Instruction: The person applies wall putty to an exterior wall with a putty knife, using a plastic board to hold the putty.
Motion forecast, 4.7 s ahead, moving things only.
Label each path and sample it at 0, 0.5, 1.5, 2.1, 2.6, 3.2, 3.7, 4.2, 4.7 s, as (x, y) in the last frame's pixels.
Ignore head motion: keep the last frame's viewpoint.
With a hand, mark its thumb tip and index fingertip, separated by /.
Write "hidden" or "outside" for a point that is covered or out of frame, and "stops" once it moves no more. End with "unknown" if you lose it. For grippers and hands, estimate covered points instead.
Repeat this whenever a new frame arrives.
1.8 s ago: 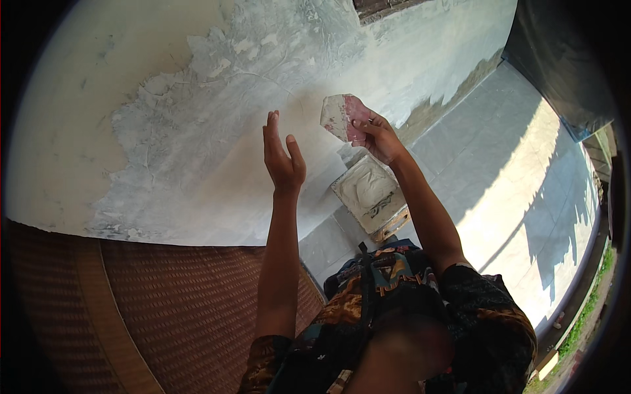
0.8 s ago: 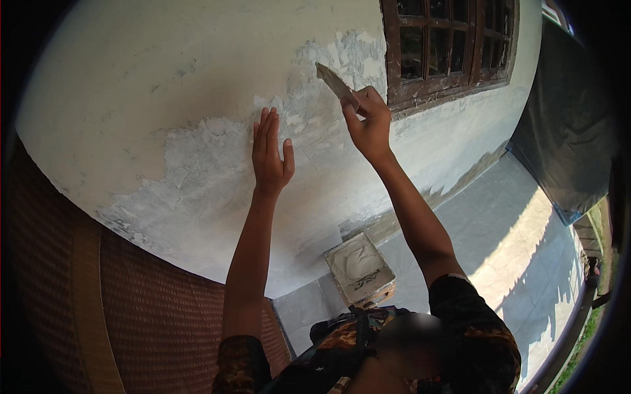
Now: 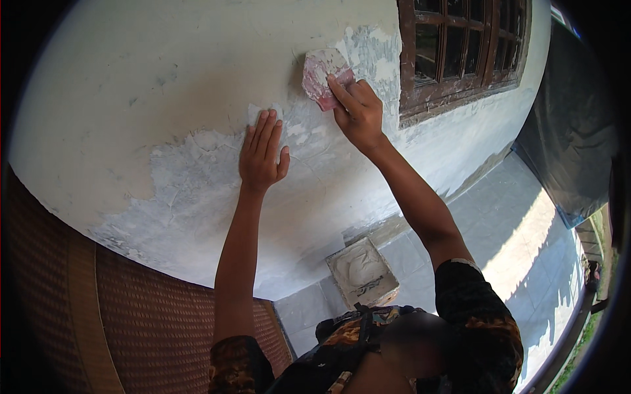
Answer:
pink plastic putty scraper: (326, 78) (328, 73) (331, 67) (334, 66) (323, 76) (318, 108) (320, 104) (314, 113) (316, 108)
right hand: (338, 102)/(326, 78) (334, 98)/(328, 72) (334, 91)/(333, 66) (337, 90)/(336, 65) (328, 100)/(327, 75) (326, 127)/(318, 107) (327, 125)/(319, 103) (324, 133)/(312, 111) (324, 128)/(313, 106)

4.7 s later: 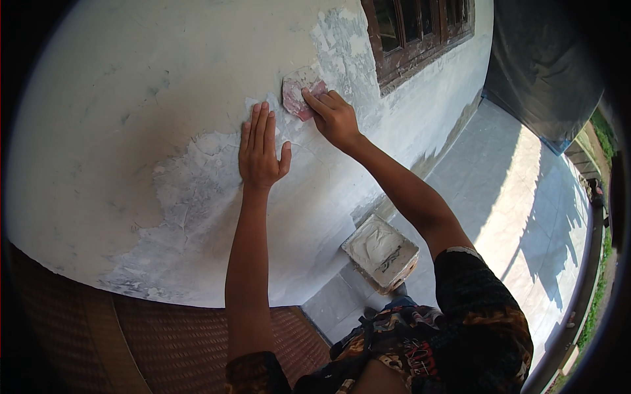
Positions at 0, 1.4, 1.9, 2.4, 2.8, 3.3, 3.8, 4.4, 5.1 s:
pink plastic putty scraper: (304, 94) (296, 50) (311, 49) (307, 64) (308, 76) (311, 74) (311, 71) (297, 90) (298, 109)
left hand: (283, 140)/(271, 111) (285, 140)/(271, 111) (287, 139)/(273, 110) (287, 139)/(273, 111) (264, 159)/(253, 131) unknown
right hand: (315, 111)/(301, 91) (305, 70)/(296, 48) (318, 75)/(312, 50) (311, 86)/(309, 62) (310, 97)/(311, 73) (311, 102)/(311, 75) (313, 97)/(316, 71) (298, 112)/(297, 87) (303, 133)/(300, 108)

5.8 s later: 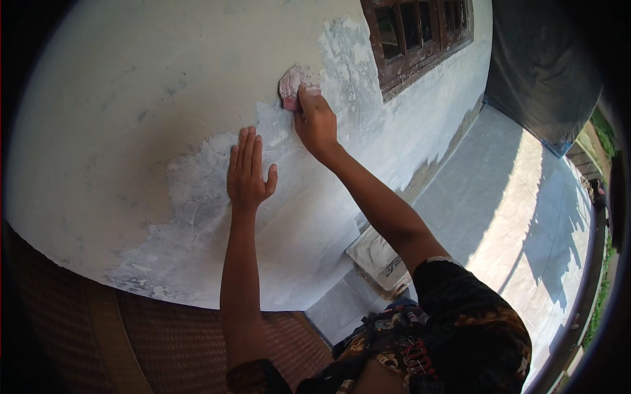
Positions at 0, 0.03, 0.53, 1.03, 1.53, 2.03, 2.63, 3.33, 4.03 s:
pink plastic putty scraper: (299, 87) (296, 99) (290, 109) (300, 103) (293, 91) (314, 78) (300, 104) (302, 165) (371, 201)
right hand: (305, 109)/(305, 86) (299, 122)/(298, 98) (296, 130)/(291, 106) (303, 131)/(299, 105) (296, 118)/(293, 92) (312, 105)/(313, 80) (303, 131)/(300, 105) (311, 180)/(305, 162) (378, 203)/(372, 205)

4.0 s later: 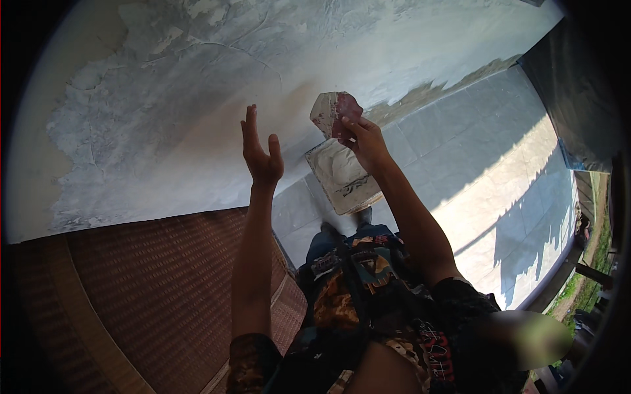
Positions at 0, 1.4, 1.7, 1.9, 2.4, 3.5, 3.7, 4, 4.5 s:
pink plastic putty scraper: (336, 114) (344, 175) (341, 173) (335, 175) (332, 176) (339, 163) (337, 142) (344, 88) outside
left hand: (273, 133)/(253, 107) (311, 196)/(306, 184) (316, 195)/(310, 184) (312, 198)/(307, 187) (315, 202)/(309, 191) (304, 182)/(290, 160) (299, 162)/(282, 133) (292, 112)/(268, 74) (266, 26)/outside
right hand: (345, 119)/(338, 118) (348, 179)/(352, 175) (346, 177)/(347, 173) (341, 179)/(341, 174) (338, 178)/(339, 174) (348, 164)/(340, 156) (348, 142)/(338, 134) (357, 89)/(346, 75) outside

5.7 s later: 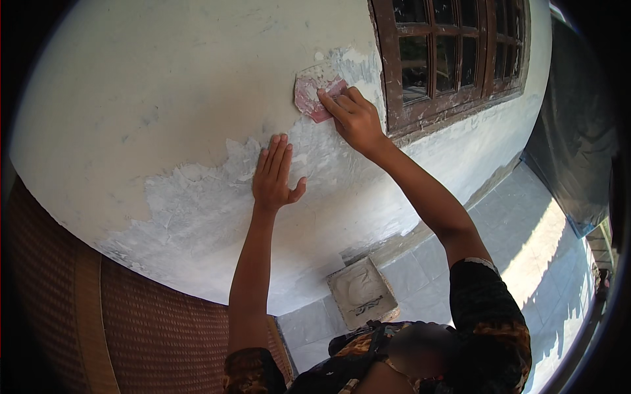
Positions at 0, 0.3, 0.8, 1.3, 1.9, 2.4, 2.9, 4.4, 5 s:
pink plastic putty scraper: (319, 93) (328, 103) (325, 110) (322, 117) (316, 94) (311, 89) (322, 84) (318, 96) (305, 122)
left hand: (301, 175)/(286, 145) (301, 175)/(287, 145) (300, 172)/(287, 142) (288, 175)/(272, 144) stops
right hand: (339, 114)/(321, 95) (344, 123)/(327, 103) (343, 129)/(327, 108) (333, 140)/(320, 115) (325, 122)/(313, 95) (323, 117)/(310, 89) (336, 110)/(323, 85) (331, 121)/(321, 95) (316, 145)/(304, 123)

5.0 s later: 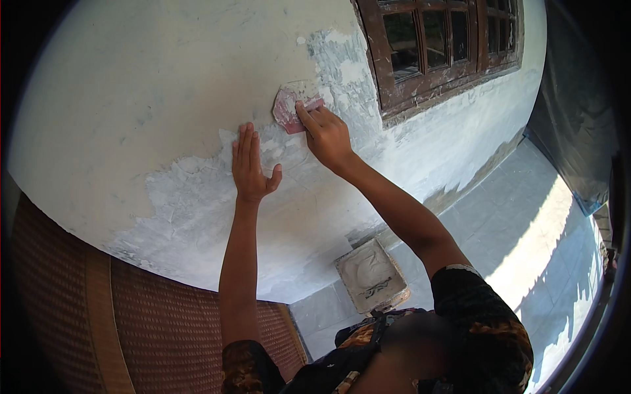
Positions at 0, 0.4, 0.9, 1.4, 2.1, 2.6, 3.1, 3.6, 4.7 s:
pink plastic putty scraper: (297, 105) (305, 74) (304, 74) (319, 79) (275, 150) (272, 148) (274, 143) (276, 138) (296, 89)
left hand: (279, 162)/(255, 131) (262, 164)/(248, 135) (261, 170)/(249, 138) unknown
right hand: (310, 127)/(296, 106) (311, 106)/(303, 77) (307, 106)/(304, 79) (319, 108)/(320, 82) (288, 164)/(283, 138) (286, 162)/(276, 139) (288, 154)/(279, 130) (286, 153)/(280, 127) (303, 117)/(301, 89)

